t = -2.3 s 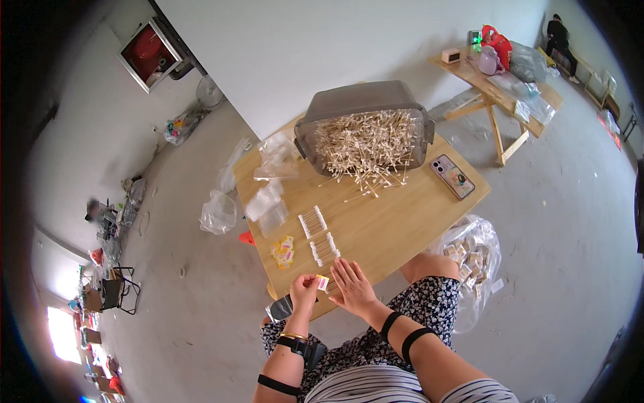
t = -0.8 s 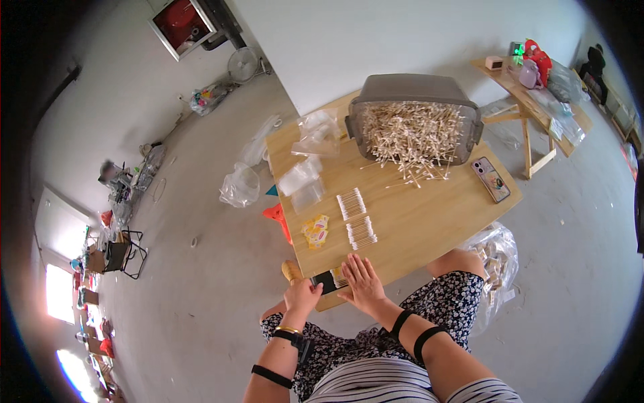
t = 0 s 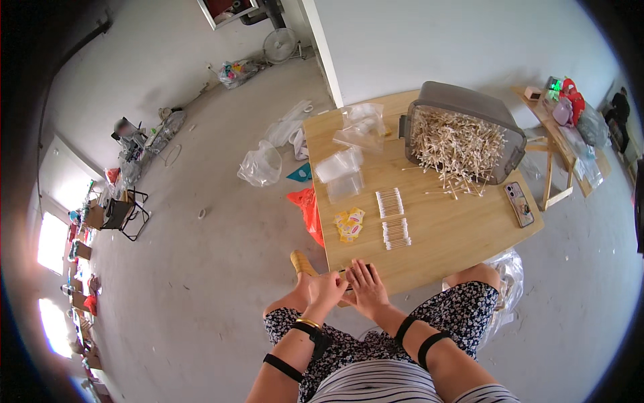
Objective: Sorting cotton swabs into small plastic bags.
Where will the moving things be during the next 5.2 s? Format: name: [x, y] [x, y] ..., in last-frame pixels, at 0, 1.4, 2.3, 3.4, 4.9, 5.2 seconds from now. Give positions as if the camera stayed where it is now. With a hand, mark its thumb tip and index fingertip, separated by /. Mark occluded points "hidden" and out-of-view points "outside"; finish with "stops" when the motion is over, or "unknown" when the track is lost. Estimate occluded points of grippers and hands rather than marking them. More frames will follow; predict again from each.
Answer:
bunch of cotton swabs: [396, 235] [398, 237] [397, 245] [399, 249] [401, 255] [397, 255]
left hand: [348, 280]/[341, 284] [314, 277]/[306, 276] [406, 266]/[394, 239] [402, 265]/[388, 238] unknown
right hand: [343, 297]/[350, 267] [397, 253]/[401, 233] [401, 238]/[400, 230] [400, 269]/[411, 240] [397, 269]/[407, 238] [392, 270]/[404, 240]

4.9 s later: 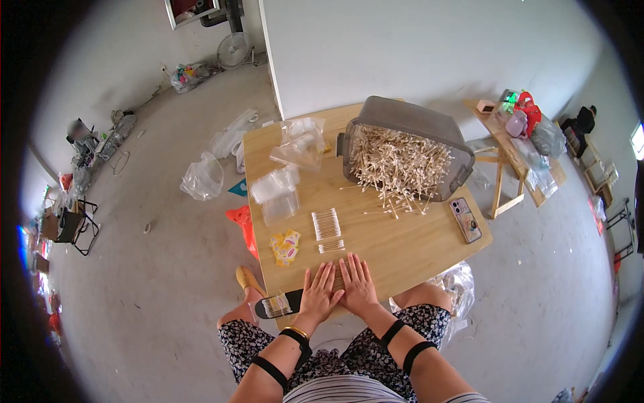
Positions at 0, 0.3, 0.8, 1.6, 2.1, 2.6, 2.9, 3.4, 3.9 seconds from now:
bunch of cotton swabs: [337, 277] [333, 277] [302, 296] hidden hidden hidden hidden hidden hidden
bunch of cotton swabs: [327, 231] [327, 231] [327, 231] [327, 231] [327, 231] [327, 231] [327, 232] [326, 234] [329, 247]
right hand: [335, 290]/[343, 259] [329, 291]/[340, 261] [307, 305]/[310, 278] [289, 317]/[295, 286] [285, 322]/[291, 289] [331, 263]/[334, 242] [332, 246]/[331, 229] [335, 242]/[330, 229] [334, 240]/[329, 229]

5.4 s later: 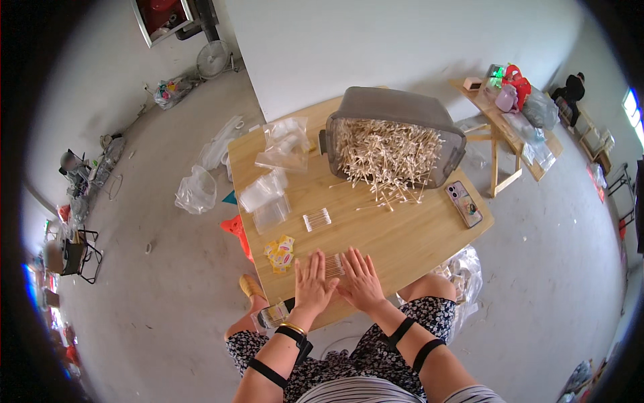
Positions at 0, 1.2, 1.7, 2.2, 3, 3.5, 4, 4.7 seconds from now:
bunch of cotton swabs: [333, 266] [299, 304] [294, 307] [291, 308] hidden hidden hidden hidden
bunch of cotton swabs: [317, 220] [317, 220] [317, 220] [317, 220] [314, 219] [310, 232] [316, 242] [326, 257]
left hand: [339, 280]/[319, 254] [256, 308]/[253, 307] [261, 301]/[273, 311] [260, 304]/[264, 307] [253, 302]/[250, 297] [293, 293]/[287, 286] [334, 260]/[319, 239] [333, 270]/[319, 247]
right hand: [337, 285]/[344, 255] [308, 311]/[306, 285] [298, 321]/[295, 291] [296, 322]/[298, 288] [324, 226]/[329, 205] [311, 247]/[318, 219] [329, 265]/[329, 241] [335, 246]/[334, 242]

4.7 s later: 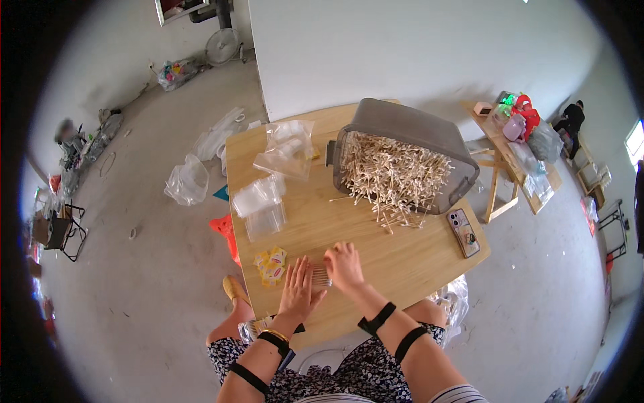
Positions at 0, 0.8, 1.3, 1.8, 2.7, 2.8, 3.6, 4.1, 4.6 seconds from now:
small clear zip bag: [255, 328] [255, 328] [255, 328] [255, 328] [265, 326] [260, 326] [268, 323] [267, 324] [263, 324]
bunch of cotton swabs: [320, 276] [321, 301] [321, 304] [315, 309] [296, 327] [290, 329] hidden hidden hidden
left hand: [324, 288]/[313, 263] [329, 313]/[314, 286] [329, 309]/[316, 282] [316, 310]/[292, 284] [245, 311]/[232, 304] [242, 313]/[233, 308] [246, 310]/[252, 310] [247, 311]/[250, 312] [260, 321]/[256, 318]
right hand: [328, 263]/[327, 259] [330, 277]/[331, 275] [350, 296]/[349, 291] [322, 316]/[333, 285] [295, 328]/[301, 297] [292, 331]/[296, 300] [275, 337]/[278, 306] [273, 342]/[278, 310] [288, 327]/[284, 308]

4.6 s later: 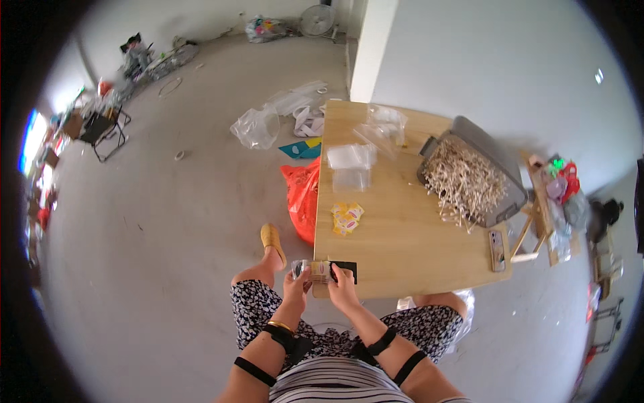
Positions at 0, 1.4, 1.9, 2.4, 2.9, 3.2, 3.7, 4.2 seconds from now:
small clear zip bag: [312, 270] [270, 272] [312, 349] [347, 392] [370, 399] [362, 391] [365, 369] [371, 364]
yellow paper label: [318, 269] [274, 270] hidden hidden hidden hidden hidden [369, 363]
left hand: [307, 268]/[301, 265] [265, 278]/[277, 265] [332, 337]/[332, 316] [357, 368]/[356, 350] [375, 372]/[377, 356] [374, 363]/[379, 349] [375, 354]/[374, 338] [361, 334]/[362, 327]
right hand: [331, 282]/[333, 264] [296, 270]/[299, 265] [339, 343]/[338, 338] [376, 380]/[374, 381] [390, 384]/[391, 380] [364, 381]/[355, 375] [385, 358]/[391, 350] [389, 335]/[391, 323]

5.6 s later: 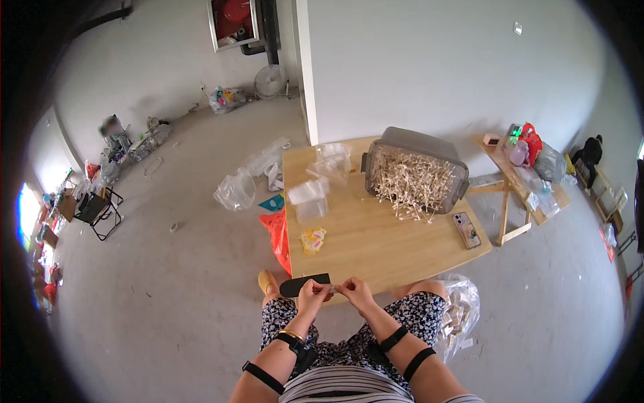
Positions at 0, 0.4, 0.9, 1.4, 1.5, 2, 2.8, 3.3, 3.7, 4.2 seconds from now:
left hand: [329, 284]/[322, 288] [329, 282]/[323, 284] [340, 297]/[338, 293] [343, 302]/[342, 302] [345, 304]/[343, 305] [345, 308]/[342, 306] [337, 308]/[331, 305] [334, 303]/[331, 299] stops
right hand: [336, 286]/[342, 288] [335, 284]/[342, 285] [342, 271]/[343, 274] [349, 287]/[347, 283] [349, 289]/[348, 284] [348, 292]/[351, 286] [336, 297]/[338, 285] [338, 298]/[339, 286] [342, 296]/[342, 281] [343, 294]/[343, 277]

